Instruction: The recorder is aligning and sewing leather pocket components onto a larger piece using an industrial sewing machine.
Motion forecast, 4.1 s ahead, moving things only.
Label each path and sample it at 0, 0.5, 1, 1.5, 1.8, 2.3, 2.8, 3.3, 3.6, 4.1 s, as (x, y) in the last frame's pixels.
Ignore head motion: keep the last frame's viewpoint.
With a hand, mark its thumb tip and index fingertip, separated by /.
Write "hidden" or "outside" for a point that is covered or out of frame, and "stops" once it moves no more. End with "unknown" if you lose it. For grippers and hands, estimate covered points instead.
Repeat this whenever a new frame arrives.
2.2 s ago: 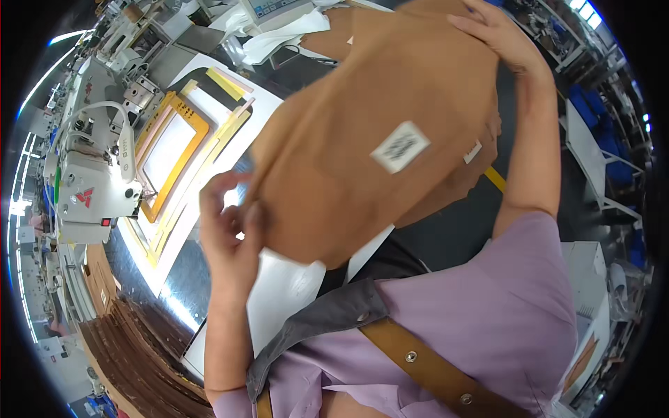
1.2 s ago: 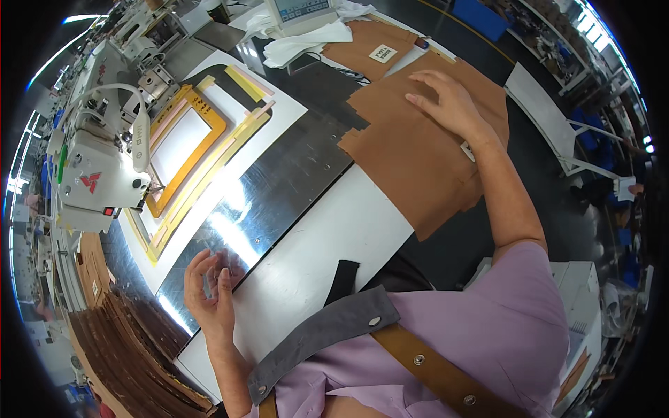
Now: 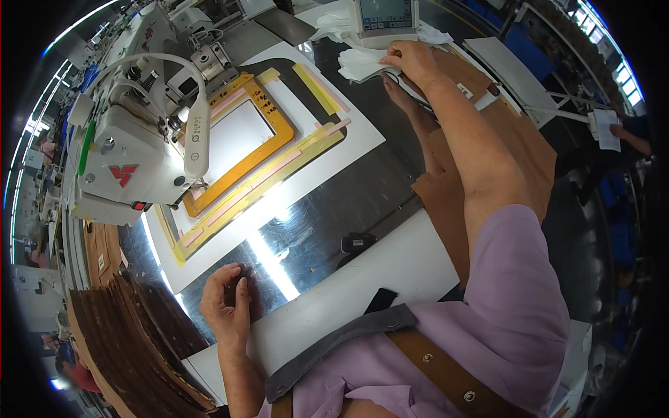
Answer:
white fabric strip: (376, 63) (276, 165) (253, 178) (261, 176) (262, 174) (262, 176) (261, 172) (253, 166) stops
large plain brown panel: hidden hidden hidden hidden hidden hidden hidden (108, 380) (108, 376) (91, 329)
left hand: (240, 280)/(236, 272) (285, 238)/(274, 195) (228, 219)/(226, 208) (261, 231)/(223, 199) (261, 222)/(220, 197) (258, 218)/(217, 199) (262, 218)/(221, 196) (242, 216)/(201, 199) (90, 248)/(86, 261) (79, 328)/(76, 328)
right hand: (381, 61)/(388, 57) (299, 178)/(295, 173) (286, 168)/(273, 165) (293, 200)/(283, 160) (291, 201)/(287, 149) (291, 202)/(290, 146) (280, 193)/(286, 149) (296, 165)/(307, 124) (303, 140)/(320, 100) (308, 136)/(318, 102)

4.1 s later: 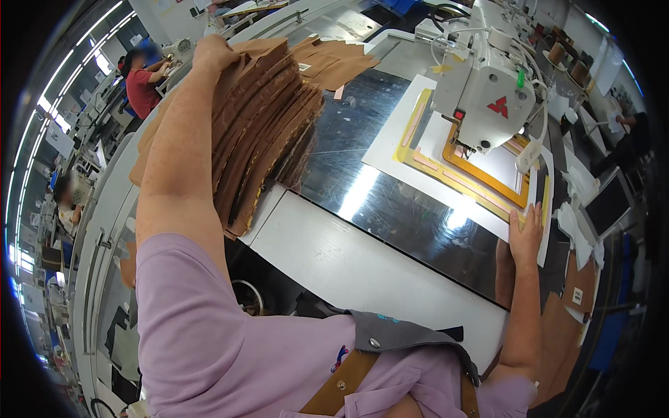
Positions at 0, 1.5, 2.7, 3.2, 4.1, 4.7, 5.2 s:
large plain brown panel: (225, 73) (449, 258) (453, 239) (461, 205) (497, 174) stops
left hand: (234, 58)/(229, 54) (420, 181)/(416, 152) (421, 146)/(414, 141) (418, 109)/(416, 101) (406, 155)/(411, 139) (416, 170)/(419, 141) (414, 174)/(420, 144)
right hand: (514, 213)/(532, 206) (518, 237)/(527, 226) (523, 200)/(525, 196) (523, 143)/(527, 144) (521, 220)/(531, 205) (525, 229)/(540, 213) (526, 231)/(539, 214)

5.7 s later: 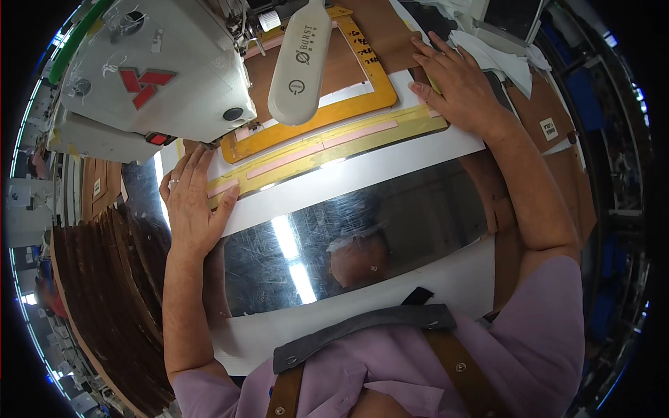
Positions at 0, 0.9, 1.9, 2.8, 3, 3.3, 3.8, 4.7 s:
large plain brown panel: (337, 68) (341, 71) (316, 88) (337, 88) (342, 81) (355, 76) (322, 81) (323, 100)
left hand: (234, 186)/(207, 147) (218, 174)/(203, 150) (222, 199)/(216, 168) (239, 207)/(216, 171) (242, 205)/(216, 171) (241, 200)/(210, 166) (222, 209)/(207, 183) (210, 207)/(205, 190)
right hand: (412, 86)/(418, 55) (431, 70)/(429, 65) (433, 140)/(432, 103) (446, 132)/(435, 93) (448, 129)/(436, 91) unknown

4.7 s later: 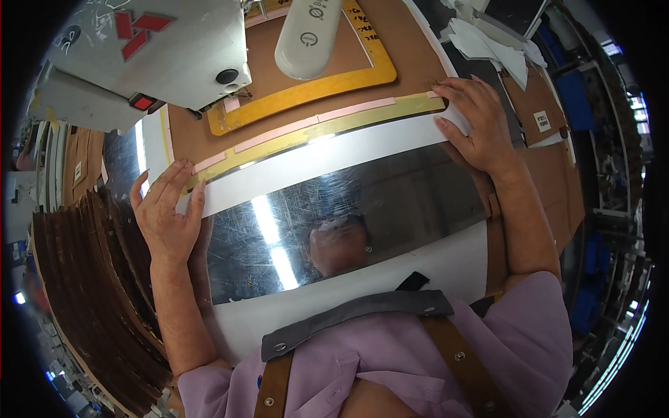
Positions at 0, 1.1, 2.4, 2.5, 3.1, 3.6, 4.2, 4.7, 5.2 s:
large plain brown panel: (314, 82) (306, 113) stops
brown pocket piece with white label: (536, 109) (537, 105) (441, 130) (436, 135) (436, 151) (387, 105) (293, 66) (289, 69) (281, 73)
left hand: (195, 186)/(190, 167) (172, 174)/(167, 173) (350, 236)/(353, 218) (351, 237)/(357, 215) (379, 200)/(375, 191) (337, 194)/(349, 170) (258, 122)/(261, 107) (281, 130)/(258, 104) (285, 134)/(257, 107)
right hand: (440, 119)/(440, 88) (532, 121)/(531, 112) (389, 192)/(392, 175) (390, 161)/(393, 141) (414, 93)/(426, 78) (344, 57)/(344, 50) (254, 34)/(261, 33) (235, 38)/(241, 34) (218, 47)/(223, 41)

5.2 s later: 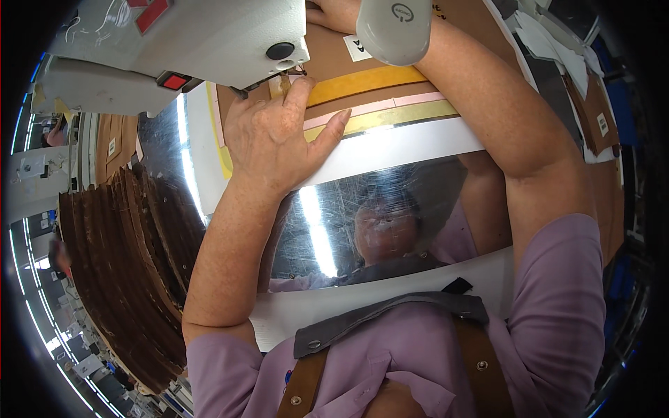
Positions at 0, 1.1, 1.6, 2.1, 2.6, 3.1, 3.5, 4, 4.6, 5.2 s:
brown pocket piece with white label: (340, 50) (336, 60) (321, 69) (316, 68) (326, 72) (321, 70) (325, 60) (325, 61) (316, 57) (309, 54)
left hand: (343, 118)/(312, 85) (339, 123)/(306, 86) (346, 120)/(315, 78) (348, 124)/(312, 83) (346, 122)/(310, 82) (342, 122)/(313, 79) (336, 122)/(311, 80) (341, 125)/(306, 84) (240, 108)/(240, 88) (275, 33)/(273, 27)
right hand: (266, 19)/(271, 13) (318, 35)/(324, 28) (298, 49)/(292, 7) (300, 48)/(294, 17) (301, 45)/(294, 10) (299, 41)/(302, 20) (307, 21)/(310, 7) (307, 28)/(300, 12) (310, 31)/(305, 13) (310, 25)/(309, 17)

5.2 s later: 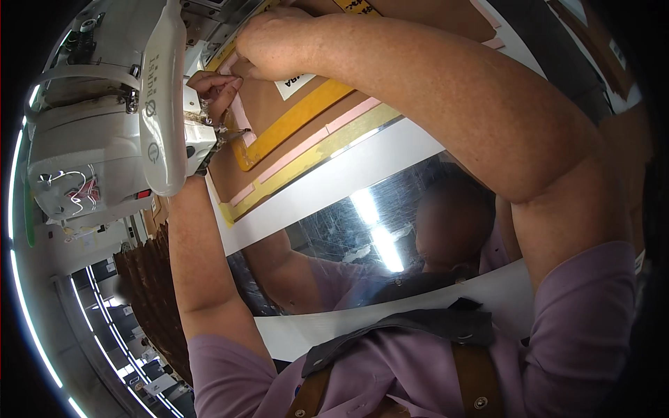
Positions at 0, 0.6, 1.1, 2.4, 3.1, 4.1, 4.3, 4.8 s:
brown pocket piece with white label: (274, 92) (269, 106) (292, 103) (313, 78) stops
left hand: (238, 84)/(235, 79) (238, 92)/(232, 79) (240, 171)/(233, 162) (382, 147)/(298, 99) (384, 154)/(308, 107) (382, 153)/(310, 106) (384, 151)/(308, 107) (381, 154)/(314, 108)
right hand: (254, 71)/(255, 61) (249, 86)/(245, 71) (256, 87)/(246, 61) (271, 71)/(268, 49) (287, 88)/(283, 51) (286, 105)/(268, 56) (287, 106)/(272, 53) (286, 106)/(272, 51)

